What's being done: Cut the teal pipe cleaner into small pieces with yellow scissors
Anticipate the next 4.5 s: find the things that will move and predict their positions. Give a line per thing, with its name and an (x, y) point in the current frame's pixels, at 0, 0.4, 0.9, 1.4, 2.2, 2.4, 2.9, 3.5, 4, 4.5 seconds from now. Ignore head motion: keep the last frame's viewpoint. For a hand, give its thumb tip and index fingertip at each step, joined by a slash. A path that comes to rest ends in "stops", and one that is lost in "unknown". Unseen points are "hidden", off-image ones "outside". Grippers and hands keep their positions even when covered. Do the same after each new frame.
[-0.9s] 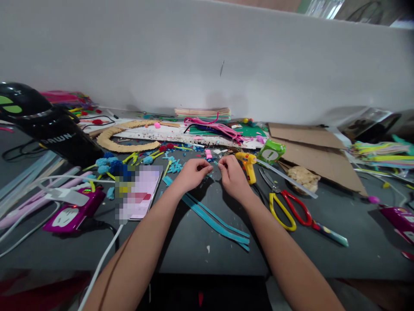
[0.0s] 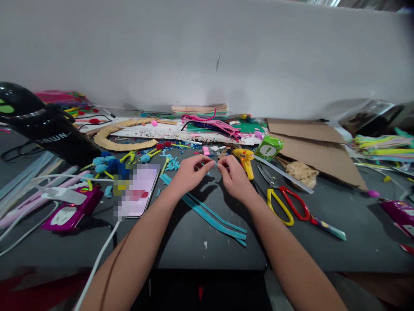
scissors with yellow and red handles: (277, 190) (277, 190) (277, 190) (277, 190) (284, 199) (289, 199) (258, 229) (214, 172) (217, 172) (218, 172)
short teal pipe cleaner: (215, 162) (205, 158) (216, 162) (209, 162) (202, 158) (201, 157) (187, 149) (180, 144) (187, 148) (189, 149)
left hand: (214, 165)/(214, 165) (207, 157)/(204, 171) (218, 163)/(218, 165) (213, 162)/(210, 164) (205, 157)/(204, 164) (203, 156)/(203, 163) (191, 147)/(192, 156) (179, 146)/(181, 152) (184, 150)/(186, 155) (186, 152)/(188, 155)
right hand: (220, 166)/(219, 168) (220, 166)/(219, 169) (219, 165)/(218, 167) (237, 185)/(242, 190) (286, 207)/(297, 206) (298, 211)/(308, 211) (260, 236)/(261, 222) (215, 179)/(227, 179) stops

